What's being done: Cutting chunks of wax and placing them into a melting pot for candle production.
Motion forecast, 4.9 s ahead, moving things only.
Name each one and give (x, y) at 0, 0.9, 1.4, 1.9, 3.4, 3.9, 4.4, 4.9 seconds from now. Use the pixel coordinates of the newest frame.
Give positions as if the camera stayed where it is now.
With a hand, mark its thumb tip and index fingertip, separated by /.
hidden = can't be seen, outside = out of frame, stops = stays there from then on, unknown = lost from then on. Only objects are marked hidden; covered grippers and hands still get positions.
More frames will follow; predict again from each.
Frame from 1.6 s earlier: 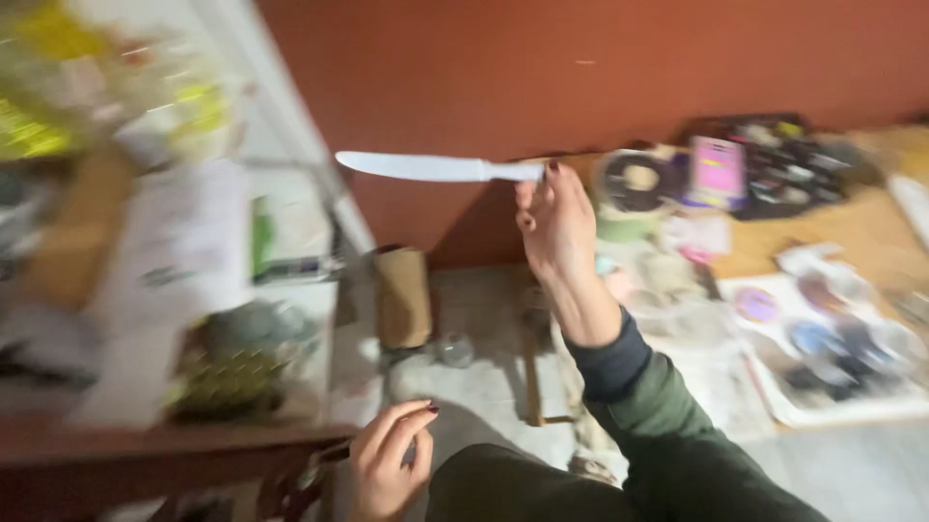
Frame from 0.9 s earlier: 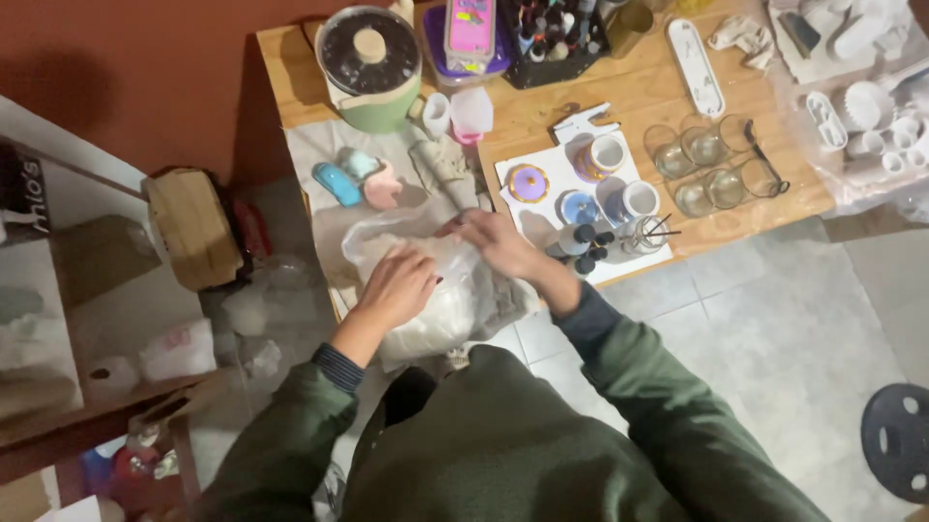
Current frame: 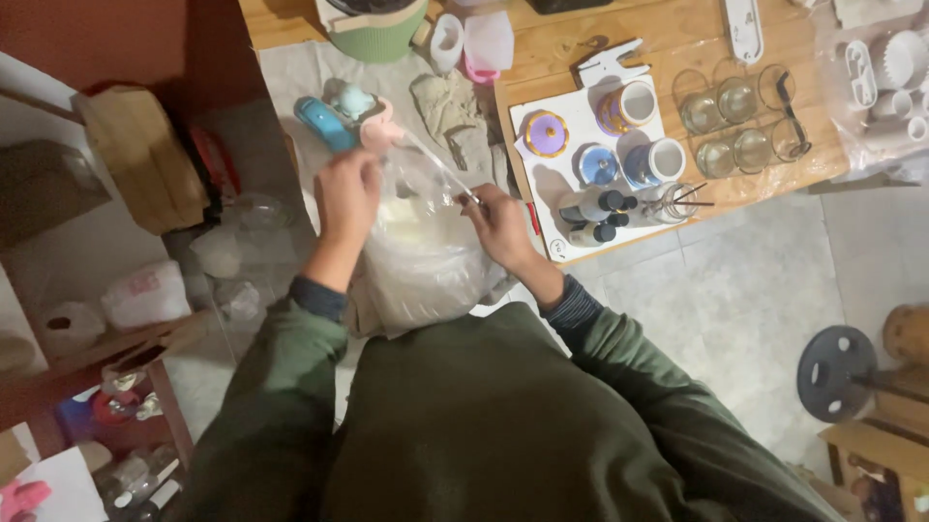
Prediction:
table knife: (447, 175) (448, 234) (411, 226) (383, 226) (402, 220) (427, 213) (420, 211) (397, 221)
clear plastic bag of wax: (421, 239) (417, 246) (408, 245) (411, 254) (411, 254) (423, 252) (421, 249) (427, 258)
left hand: (378, 165)/(379, 160) (376, 258)/(363, 236) (369, 257)/(361, 232) (368, 269)/(354, 213) (365, 260)/(351, 207) (380, 255)/(355, 207) (403, 247)/(353, 204) (413, 252)/(357, 204)
right hand: (468, 202)/(460, 201) (488, 244)/(463, 216) (446, 239)/(425, 215) (417, 236)/(421, 238) (429, 229)/(433, 226) (445, 216)/(452, 210) (435, 214)/(446, 211) (423, 232)/(428, 231)

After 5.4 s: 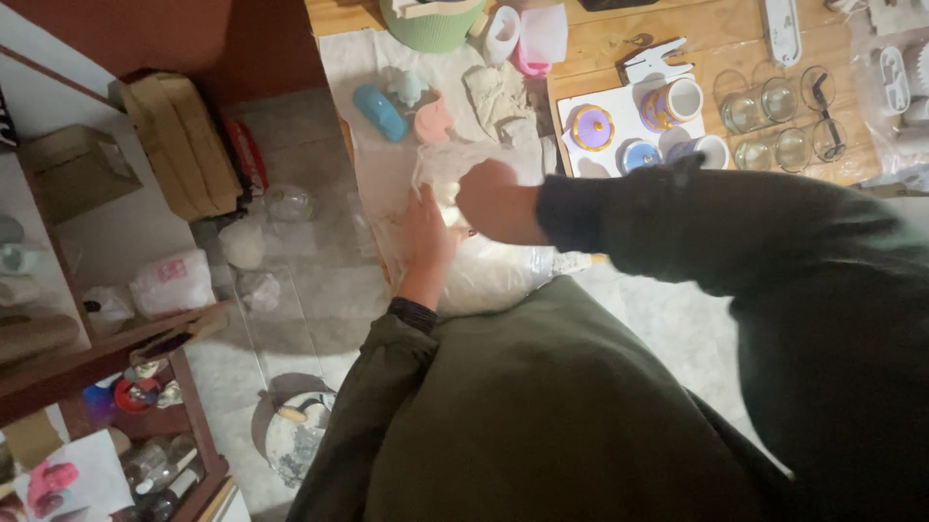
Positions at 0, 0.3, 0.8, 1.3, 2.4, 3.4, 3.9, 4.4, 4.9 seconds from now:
table knife: (486, 195) (503, 192) (502, 188) (502, 183) (514, 194) (519, 199) (516, 196) (531, 171) (544, 177)
clear plastic bag of wax: (483, 246) (485, 230) (474, 232) (483, 235) (484, 215) (484, 215) (484, 215) (500, 202) (527, 190)
glass pot lid with beige knob: outside outside outside outside outside (545, 44) (542, 67) (538, 76) (538, 76)
left hand: (468, 226)/(425, 182) (471, 234)/(424, 186) (470, 231)/(423, 181) (467, 234)/(425, 184) (476, 40)/(464, 10) (566, 56)/(578, 35) (557, 55)/(564, 19) (466, 159)/(470, 136) (472, 167)/(468, 166)
right hand: (490, 215)/(489, 210) (538, 193)/(543, 195) (499, 234)/(497, 233) (527, 173)/(532, 172) (541, 206)/(540, 208) (539, 214)/(541, 221) (540, 216)/(541, 221) (561, 192)/(563, 197) (575, 196)/(573, 202)

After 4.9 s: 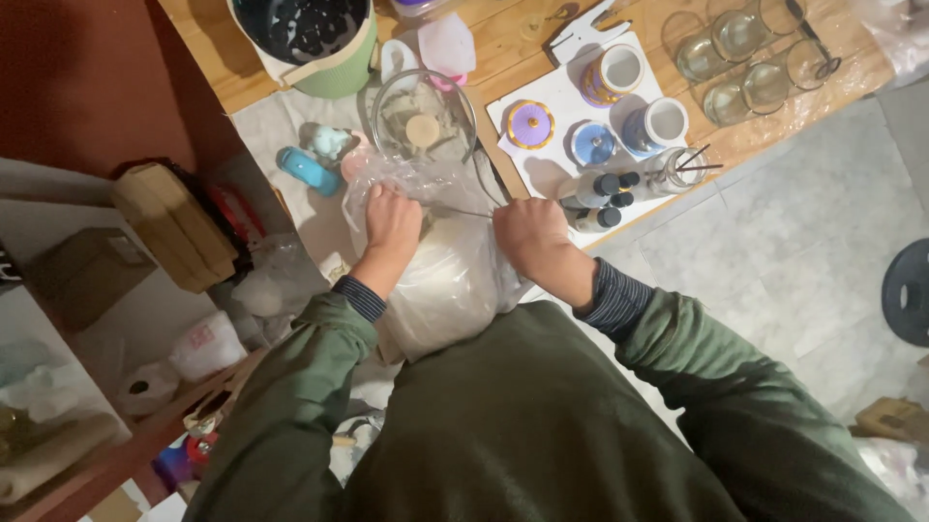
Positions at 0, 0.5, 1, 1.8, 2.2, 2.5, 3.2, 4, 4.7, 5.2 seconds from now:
table knife: (476, 213) (476, 223) (481, 232) (463, 210) (475, 222) (485, 232) (506, 208) (485, 236) (457, 249) (469, 243)
long white wax chunk: hidden (415, 243) outside (317, 10) stops
left hand: (409, 210)/(406, 209) (417, 261)/(408, 239) outside (425, 213)/(425, 194) (451, 278)/(440, 281) (454, 265)/(443, 253) (461, 277)/(455, 190) (425, 255)/(391, 217) (414, 267)/(374, 243) (414, 267)/(378, 245)
right hand: (512, 227)/(514, 230) (502, 233)/(512, 240) (507, 241)/(513, 247) (496, 225)/(494, 217) (548, 211)/(552, 211) (527, 243)/(531, 237) (541, 227)/(544, 228) (525, 251)/(526, 248) (492, 258)/(479, 242) (465, 280)/(471, 279)

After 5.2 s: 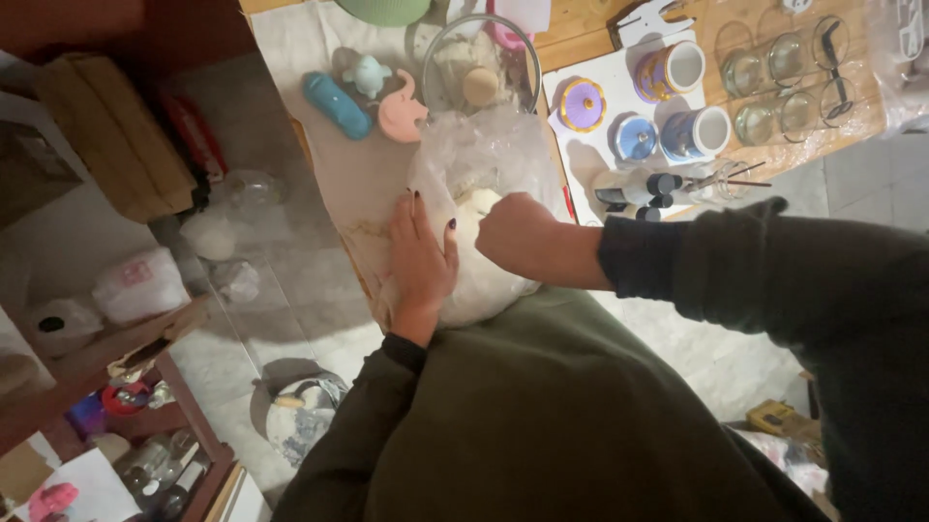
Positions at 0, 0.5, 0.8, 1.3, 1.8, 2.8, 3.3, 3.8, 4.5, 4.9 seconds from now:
table knife: (512, 209) (512, 207) (527, 195) (560, 181) (559, 188) (561, 210) (552, 229) (498, 205) hidden hidden
clear plastic bag of wax: (482, 225) (485, 232) (492, 217) (478, 222) (478, 222) (478, 222) (485, 211) (469, 216) (465, 214) (483, 211)
white wax chunk: hidden hidden hidden (501, 190) (538, 189) outside stops
left hand: (453, 226)/(418, 195) (454, 228)/(423, 199) (464, 226)/(436, 196) (481, 188)/(484, 181) (520, 195)/(525, 164) outside (495, 223)/(498, 196) (447, 240)/(435, 241) (424, 236)/(404, 211) (448, 240)/(413, 201)
right hand: (507, 247)/(512, 247) (565, 214)/(529, 202) (593, 204)/(549, 193) (595, 198)/(577, 182) (594, 210)/(568, 188) (599, 237)/(571, 209) (603, 257)/(567, 233) (539, 223)/(527, 210) (480, 235)/(487, 236) (476, 217)/(477, 212)

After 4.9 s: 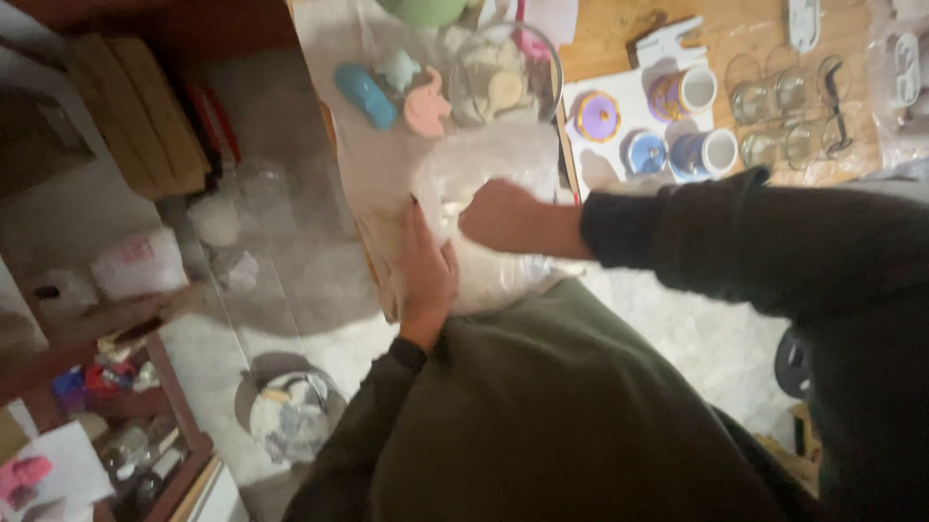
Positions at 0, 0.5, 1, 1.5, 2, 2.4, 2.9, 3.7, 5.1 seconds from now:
table knife: hidden (478, 187) (543, 198) (548, 197) (544, 199) (539, 200) (545, 206) hidden (521, 233)
white wax chunk: hidden hidden hidden (459, 187) (459, 187) (484, 219) outside hidden outside
left hand: (447, 246)/(416, 206) (446, 235)/(410, 200) (452, 185)/(446, 182) (461, 201)/(449, 179) (453, 189)/(449, 184) (502, 226)/(502, 206) outside (496, 241)/(490, 220) (490, 292)/(490, 271)
right hand: (475, 226)/(477, 221) (523, 189)/(493, 189) (585, 218)/(557, 195) (582, 222)/(558, 196) (578, 222)/(556, 198) (574, 221)/(554, 201) (577, 229)/(560, 208) (578, 216)/(571, 210) (566, 248)/(533, 230)

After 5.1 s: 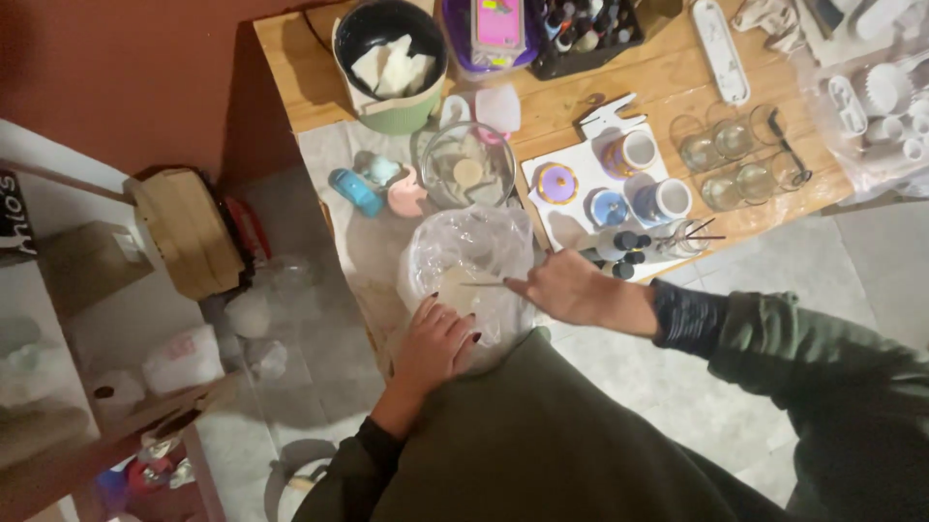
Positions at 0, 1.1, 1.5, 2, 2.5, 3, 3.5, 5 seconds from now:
table knife: (496, 284) (497, 280) (497, 278) (517, 263) (538, 246) (539, 252) (534, 263) (535, 269)
clear plastic bag of wax: (467, 283) (463, 282) (475, 279) (484, 273) (481, 290) stops
small white wax chunk: hidden hidden hidden (493, 250) (486, 253) (480, 256) (498, 259) (378, 41)
left hand: (474, 340)/(471, 321) (459, 321)/(410, 283) (488, 315)/(440, 274) (486, 312)/(443, 272) (470, 245)/(469, 244) (462, 246)/(459, 249) (478, 272)/(477, 255) (481, 245)/(475, 251)
right hand: (538, 292)/(508, 280) (491, 298)/(494, 298) (524, 292)/(521, 285) (550, 248)/(515, 238) (566, 265)/(559, 256) (566, 270)/(553, 258) (566, 281)/(550, 267) (563, 281)/(555, 278)

